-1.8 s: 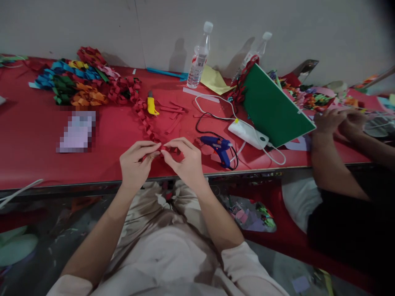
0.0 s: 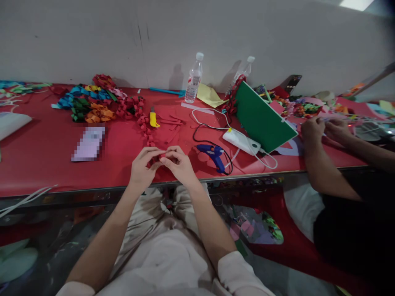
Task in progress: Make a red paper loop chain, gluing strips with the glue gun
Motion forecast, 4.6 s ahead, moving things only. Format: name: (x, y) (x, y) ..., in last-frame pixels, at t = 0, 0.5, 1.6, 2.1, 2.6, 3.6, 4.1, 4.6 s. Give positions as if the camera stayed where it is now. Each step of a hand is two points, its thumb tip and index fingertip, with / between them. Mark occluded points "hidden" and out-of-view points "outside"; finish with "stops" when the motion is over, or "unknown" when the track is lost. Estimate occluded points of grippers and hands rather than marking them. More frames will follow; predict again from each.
red paper loop chain: (145, 130) (146, 130) (146, 131) (145, 130) (146, 128) (145, 127) (114, 106) (120, 134)
left hand: (163, 159)/(164, 151) (165, 159)/(168, 151) (161, 157)/(158, 157) (156, 155)/(154, 158) (158, 157)/(157, 161) (156, 153)/(154, 157) (98, 85)/(97, 90) (165, 152)/(165, 151)
right hand: (161, 157)/(162, 159) (162, 158)/(166, 161) (165, 157)/(164, 156) (167, 156)/(163, 153) (167, 156)/(161, 151) (168, 153)/(157, 141) (168, 145)/(164, 146) (189, 157)/(185, 152)

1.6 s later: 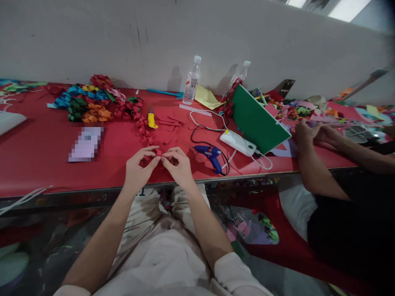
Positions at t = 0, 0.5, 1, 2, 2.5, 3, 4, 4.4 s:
red paper loop chain: (143, 131) (143, 130) (143, 128) (142, 127) (112, 105) (117, 134) stops
red paper strip: hidden hidden hidden hidden hidden (175, 152) (168, 153) (166, 149)
left hand: (159, 157)/(156, 157) (153, 155)/(152, 158) (155, 157)/(154, 161) (153, 153)/(151, 157) (95, 85)/(94, 89) (163, 152)/(162, 151) (154, 146)/(151, 136) (162, 156)/(159, 153)
right hand: (162, 157)/(161, 156) (165, 156)/(160, 153) (165, 156)/(158, 151) (166, 153)/(155, 141) (166, 146)/(161, 146) (187, 157)/(182, 152) (177, 151)/(179, 147) (170, 147)/(168, 143)

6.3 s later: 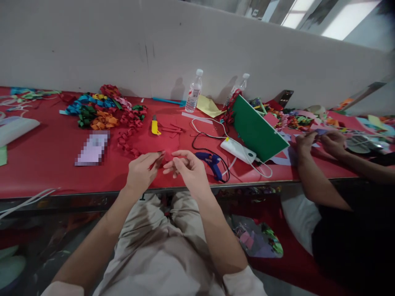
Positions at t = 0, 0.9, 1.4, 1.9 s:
red paper strip: (167, 160) (173, 171) (187, 175) (179, 171)
left hand: (159, 160)/(165, 156) (172, 173)/(172, 178) (162, 167)/(161, 155) (156, 161)/(159, 148)
right hand: (177, 155)/(175, 156) (179, 170)/(172, 170) (189, 173)/(187, 171) (197, 175)/(184, 173)

